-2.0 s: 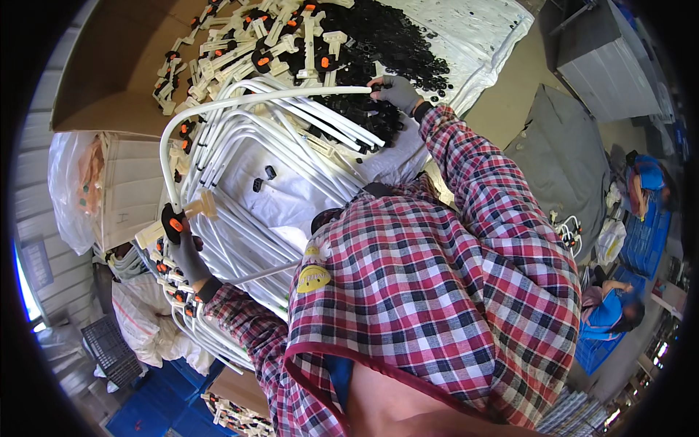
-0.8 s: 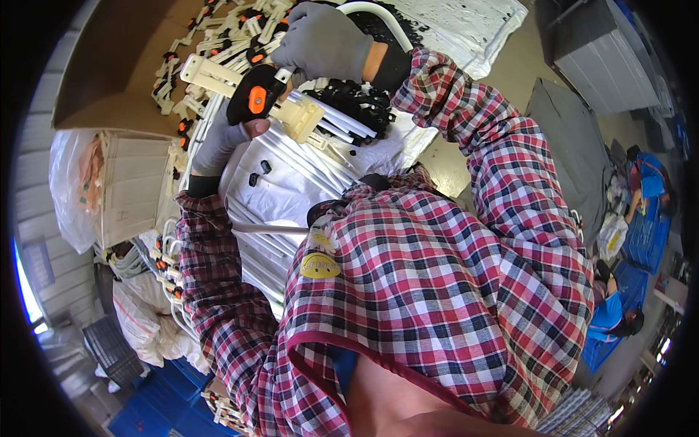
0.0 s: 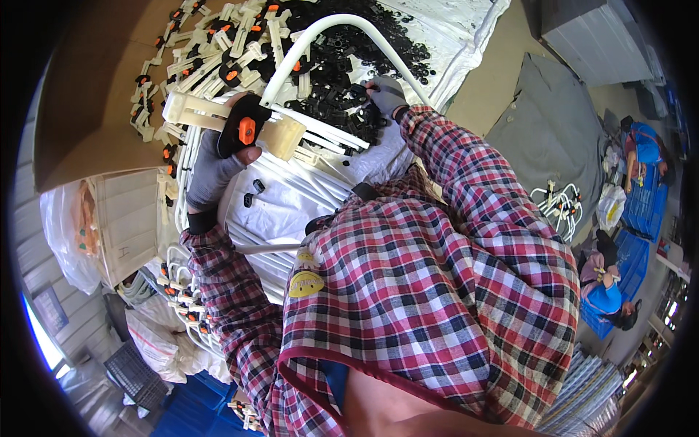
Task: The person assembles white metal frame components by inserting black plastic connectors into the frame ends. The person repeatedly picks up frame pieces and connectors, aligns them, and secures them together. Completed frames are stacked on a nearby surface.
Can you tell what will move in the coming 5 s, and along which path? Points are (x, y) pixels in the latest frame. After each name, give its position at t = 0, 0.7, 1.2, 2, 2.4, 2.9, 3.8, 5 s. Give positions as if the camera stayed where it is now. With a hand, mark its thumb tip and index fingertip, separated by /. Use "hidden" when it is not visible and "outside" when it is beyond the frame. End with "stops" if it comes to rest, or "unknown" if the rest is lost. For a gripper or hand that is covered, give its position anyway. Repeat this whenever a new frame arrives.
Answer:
white U-shaped metal tube frame: (256, 122) (238, 132) (240, 126) (231, 121) (184, 61) (198, 327) (216, 333) hidden
black and cream connector with orange button: (244, 127) (226, 126) (228, 121) (223, 114) (177, 52) (200, 330) (216, 338) hidden
white U-shaped metal tube frame: hidden hidden hidden hidden hidden (203, 203) (208, 184) (81, 159)
small black plastic ring: (265, 106) (243, 112) hidden hidden hidden hidden hidden hidden
left hand: (260, 153)/(244, 99) (221, 149)/(239, 111) (232, 148)/(238, 100) (233, 191)/(214, 172) (192, 279)/(164, 301) (248, 319)/(240, 320) (237, 258)/(223, 264) (138, 322)/(129, 311)
right hand: (367, 92)/(369, 87) (313, 95)/(306, 92) (258, 107)/(241, 99) (347, 74)/(351, 57) (350, 85)/(357, 99) (300, 212)/(295, 203) (328, 155)/(330, 139) (285, 121)/(289, 129)

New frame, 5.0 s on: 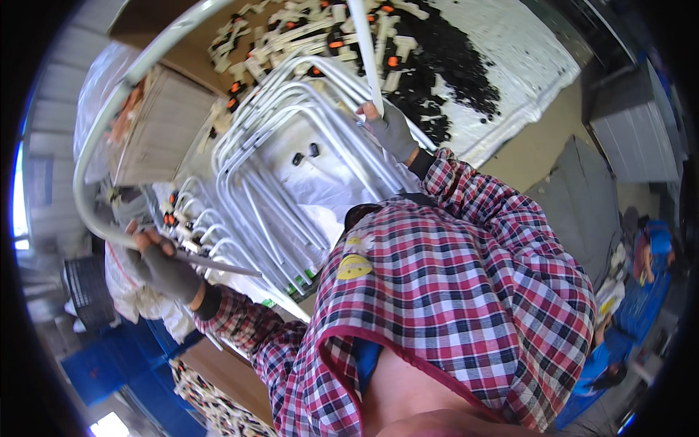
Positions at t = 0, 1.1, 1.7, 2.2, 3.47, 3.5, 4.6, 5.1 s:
white U-shaped metal tube frame: (164, 42) (192, 212) (205, 170) (311, 75) (212, 164) (211, 163) (302, 86) (205, 179)
black and cream connector with orange button: hidden hidden hidden hidden (432, 100) (434, 100) (295, 88) (201, 183)
left hand: (141, 229)/(135, 215) (197, 216)/(203, 225) (208, 173)/(209, 174) (316, 99)/(299, 71) (212, 172)/(212, 168) (211, 172)/(212, 167) (299, 104)/(293, 97) (211, 183)/(208, 183)
right hand: (370, 105)/(364, 114) (426, 106)/(436, 100) (432, 111)/(431, 96) (325, 70)/(325, 62) (428, 120)/(426, 113) (428, 120)/(425, 112) (414, 20)/(408, 11) (416, 98)/(425, 97)

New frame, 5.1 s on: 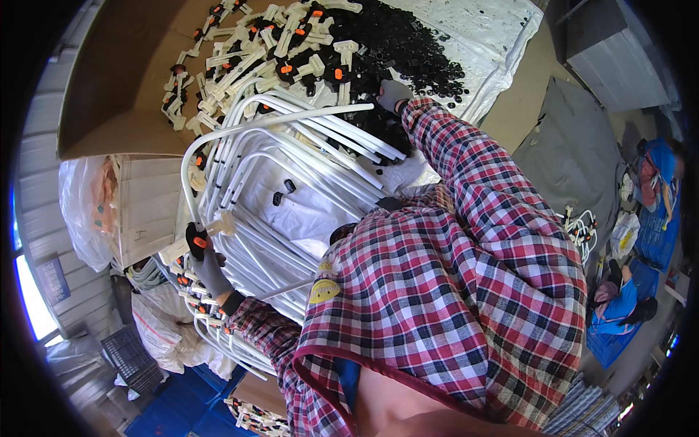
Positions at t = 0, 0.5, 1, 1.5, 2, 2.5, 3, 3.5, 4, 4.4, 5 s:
white U-shaped metal tube frame: (201, 236) (195, 227) (195, 227) (255, 143) (309, 126) (306, 129) (300, 127) (275, 137) (278, 134) (278, 134) (295, 134)
black and cream connector with orange button: (198, 240) (192, 233) (190, 232) (241, 141) (296, 128) (296, 139) (292, 135) (264, 130) (267, 125) (267, 126) (282, 126)
small black plastic ring: hidden (385, 100) (385, 107) (270, 120) (317, 114) (305, 115) (294, 117) (284, 119) (292, 119) (299, 118) (307, 118)
left hand: (206, 239)/(204, 239) (201, 230)/(198, 225) (196, 229)/(198, 223) (257, 163)/(254, 123) (313, 155)/(303, 98) (316, 165)/(296, 104) (310, 158)/(295, 104) (254, 145)/(277, 112) (257, 144)/(279, 106) (261, 144)/(275, 111) (277, 148)/(284, 115)
right hand: (374, 98)/(383, 93) (381, 103)/(374, 99) (380, 114)/(374, 117) (280, 120)/(281, 101) (366, 123)/(368, 101) (393, 107)/(395, 107) (384, 90)/(390, 87) (333, 105)/(325, 100) (296, 110)/(288, 100) (297, 108)/(292, 100) (415, 124)/(417, 118)

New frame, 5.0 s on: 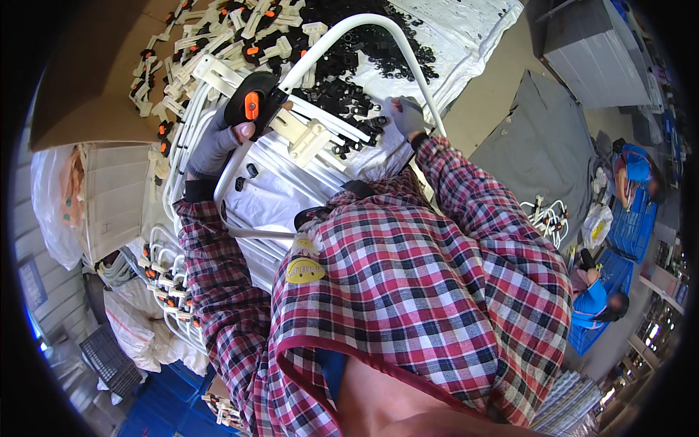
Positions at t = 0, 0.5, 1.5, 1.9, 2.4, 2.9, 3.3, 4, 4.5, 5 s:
white U-shaped metal tube frame: (266, 113) (260, 107) (267, 109) (249, 127) (134, 148) (198, 297) (204, 287) (205, 298) (199, 288) hidden
black and cream connector with orange button: (252, 104) (248, 96) (257, 98) (236, 124) (141, 151) (194, 297) (201, 287) (204, 300) (198, 291) hidden
white U-shaped metal tube frame: hidden hidden hidden hidden hidden (206, 157) (206, 157) (221, 155) (145, 95) (214, 137)
left hand: (247, 128)/(255, 92) (248, 116)/(254, 96) (254, 127)/(268, 90) (237, 171)/(237, 128) (162, 309)/(145, 329) (250, 290)/(237, 289) (225, 295)/(223, 305) (202, 281)/(208, 298) (197, 282)/(206, 300) (143, 197)/(144, 155)
right hand: (389, 108)/(391, 102) (336, 80)/(331, 73) (282, 92)/(286, 67) (371, 78)/(369, 64) (295, 121)/(306, 132) (296, 214)/(297, 207) (310, 158)/(311, 155) (319, 149)/(325, 131) (276, 60)/(289, 87) (376, 46)/(378, 70)

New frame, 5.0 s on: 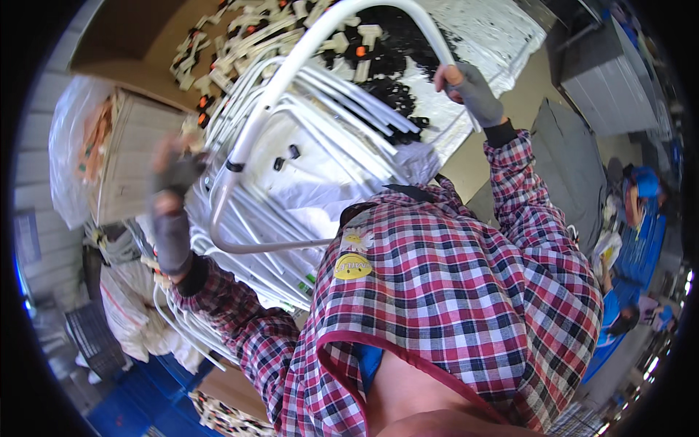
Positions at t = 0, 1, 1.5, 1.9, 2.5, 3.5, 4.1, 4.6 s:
white U-shaped metal tube frame: (251, 131) (175, 248) (178, 201) (176, 207) (181, 205) (192, 197) (185, 202) (177, 201)
black and cream connector with orange button: (360, 51) (360, 51) (360, 51) (360, 51) (360, 51) (365, 51) (400, 82) (414, 97)
small black plastic ring: hidden (404, 85) (406, 97) (400, 93) (414, 102) hidden hidden hidden
left hand: (169, 199)/(171, 145) (189, 252)/(194, 254) (187, 202)/(192, 209) (187, 213)/(192, 216) (195, 209)/(193, 205) (198, 210)/(195, 205) (192, 211)/(191, 206) (188, 213)/(177, 202)
right hand: (446, 67)/(439, 90) (400, 93)/(406, 83) (399, 98)/(405, 95) (392, 98)/(391, 90) (410, 109)/(398, 110) (377, 42)/(375, 43) (391, 110)/(399, 92) (411, 107)/(402, 95)

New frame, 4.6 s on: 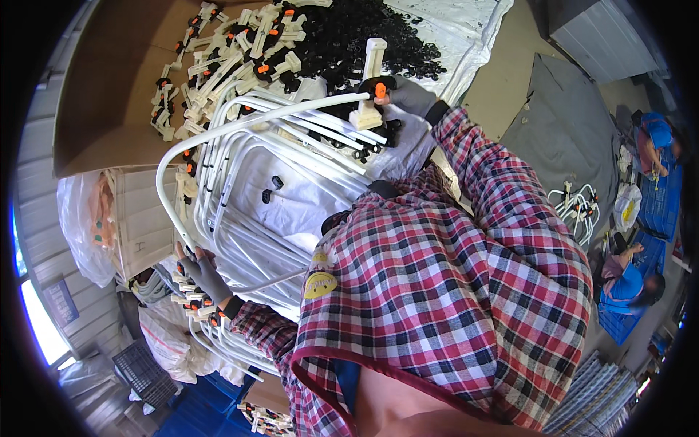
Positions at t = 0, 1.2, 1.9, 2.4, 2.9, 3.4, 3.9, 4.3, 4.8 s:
white U-shaped metal tube frame: (187, 239) (199, 183) (188, 231) (188, 236) (240, 159) (265, 123) (239, 144) (252, 134) (250, 136)
black and cream connector with orange button: (377, 90) (195, 193) (187, 239) (185, 244) (221, 164) (255, 123) (226, 142) (234, 133) (234, 137)
small black plastic ring: hidden hidden (376, 91) (362, 96) (328, 99) (276, 107) hidden hidden hidden
left hand: (196, 248)/(185, 241) (209, 190)/(203, 186) (196, 233)/(192, 229) (194, 241)/(198, 240) (239, 188)/(236, 136) (276, 145)/(266, 102) (213, 160)/(241, 114) (243, 148)/(247, 115) (249, 156)/(249, 118)
right hand: (374, 101)/(365, 92) (376, 68)/(368, 67) (381, 94)/(368, 90) (363, 104)/(360, 106) (257, 124)/(250, 118) (394, 99)/(387, 93) (376, 93)/(377, 92) (273, 108)/(252, 104) (270, 127)/(252, 114)

